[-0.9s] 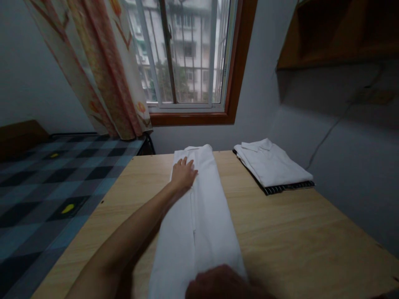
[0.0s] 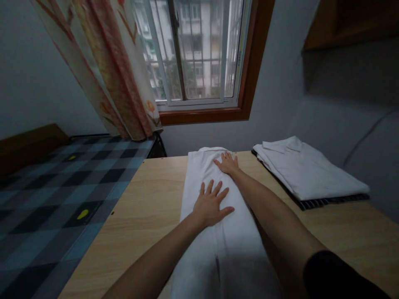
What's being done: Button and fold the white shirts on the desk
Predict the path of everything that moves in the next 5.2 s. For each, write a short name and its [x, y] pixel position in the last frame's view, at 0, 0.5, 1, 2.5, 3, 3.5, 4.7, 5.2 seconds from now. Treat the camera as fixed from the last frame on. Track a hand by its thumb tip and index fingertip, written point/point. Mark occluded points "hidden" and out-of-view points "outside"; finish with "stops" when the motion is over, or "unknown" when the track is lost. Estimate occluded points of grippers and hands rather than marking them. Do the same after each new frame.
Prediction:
white button-up shirt: [218, 212] [217, 209] [217, 217] [226, 251] outside [224, 234] [234, 228] [230, 231]
right hand: [214, 160]/[222, 153] [221, 159]/[219, 154] [218, 190]/[216, 176] outside outside [258, 190]/[258, 187] [263, 202]/[258, 198] [253, 201]/[251, 195]

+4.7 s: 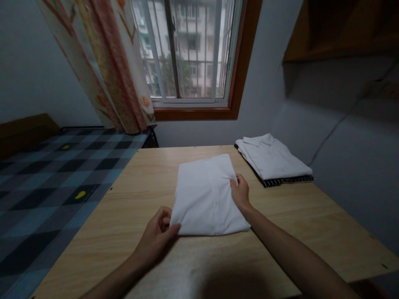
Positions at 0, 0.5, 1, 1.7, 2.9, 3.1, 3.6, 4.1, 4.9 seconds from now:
white button-up shirt: [208, 195] [206, 201] [204, 191] [206, 189] [208, 187] [207, 187] [214, 184] [223, 186] [213, 196]
left hand: [181, 223]/[172, 220] [183, 205]/[177, 189] [188, 174]/[179, 171] [188, 163]/[184, 162] [198, 193]/[203, 181] [186, 232]/[195, 202] [182, 211]/[188, 203] [186, 129]/[182, 128] [193, 208]/[208, 208]
right hand: [233, 180]/[231, 178] [227, 181]/[227, 177] [229, 174]/[227, 169] [233, 173]/[237, 162] [232, 226]/[225, 216] [238, 217]/[227, 210] [253, 193]/[244, 190] [245, 124]/[246, 119] [234, 181]/[235, 175]

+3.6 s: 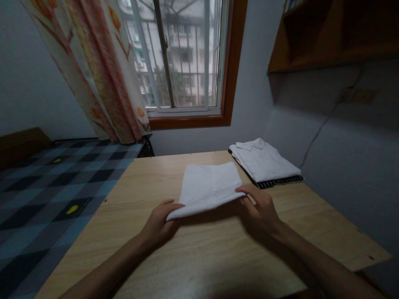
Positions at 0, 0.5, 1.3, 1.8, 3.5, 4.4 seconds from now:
white button-up shirt: [209, 189] [218, 191] [210, 202] [216, 196] [269, 160] [269, 160]
left hand: [179, 218]/[184, 211] [180, 139]/[177, 138] [190, 216]/[205, 214] [182, 181]/[180, 174] [184, 176]/[184, 174] unknown
right hand: [245, 196]/[236, 193] [235, 131]/[235, 127] [229, 185]/[230, 180] [230, 218]/[227, 205] [312, 170]/[313, 165] unknown

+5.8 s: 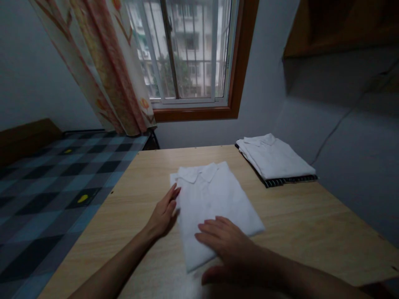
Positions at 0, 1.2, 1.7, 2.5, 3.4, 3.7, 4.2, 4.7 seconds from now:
white button-up shirt: [213, 209] [210, 216] stops
left hand: [177, 201]/[178, 187] [196, 182]/[199, 183] [203, 180]/[202, 181] [207, 182]/[202, 183] [203, 180]/[204, 179] [205, 182]/[205, 181] [206, 182]/[208, 181] [206, 183]/[209, 181]
right hand: [206, 263]/[200, 226] [203, 181]/[203, 181] [205, 179]/[205, 180] [206, 180]/[206, 183] stops

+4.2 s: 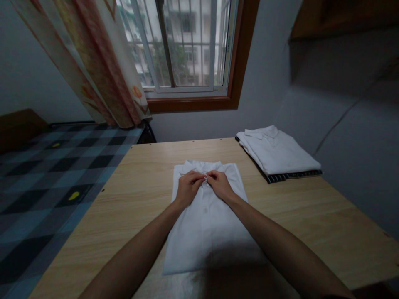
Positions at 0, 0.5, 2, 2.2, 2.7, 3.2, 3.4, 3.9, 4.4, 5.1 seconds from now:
white button-up shirt: [209, 214] [209, 215] [210, 215] [208, 213] [218, 189] [213, 181] stops
left hand: [204, 179]/[206, 178] [204, 180]/[208, 178] [201, 180]/[201, 179] [193, 174]/[191, 172] [212, 187]/[211, 186] [210, 180]/[205, 179] [211, 182]/[204, 180] [212, 182]/[205, 182] [211, 180]/[208, 183] [209, 184]/[208, 180]
right hand: [206, 177]/[204, 179] [207, 177]/[204, 179] [209, 176]/[210, 175] [218, 170]/[219, 170] [229, 154]/[231, 156] [211, 180]/[210, 180] [210, 181]/[209, 182] [210, 181]/[210, 185] stops

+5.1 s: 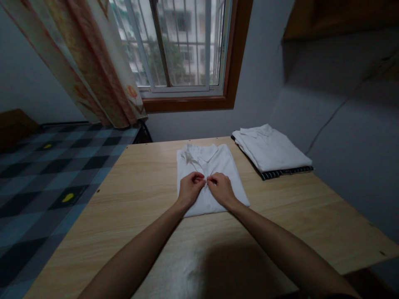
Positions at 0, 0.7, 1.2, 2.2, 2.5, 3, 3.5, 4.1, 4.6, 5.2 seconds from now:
white button-up shirt: [209, 179] [209, 176] [211, 166] [209, 164] [209, 164] [209, 163] stops
left hand: [205, 182]/[204, 179] [208, 182]/[205, 183] [212, 190]/[208, 192] [214, 188]/[210, 191] [213, 188]/[210, 189] [210, 185]/[210, 186] [210, 183]/[212, 184] [213, 184]/[214, 186] [210, 186]/[210, 188] [194, 179]/[182, 173]
right hand: [208, 181]/[206, 183] [216, 170]/[216, 174] [217, 181]/[216, 181] [215, 188]/[215, 191] [215, 187]/[215, 189] [216, 184]/[215, 187] [216, 183]/[215, 185] [217, 183]/[215, 185] [215, 184]/[214, 187] [228, 179]/[234, 171]

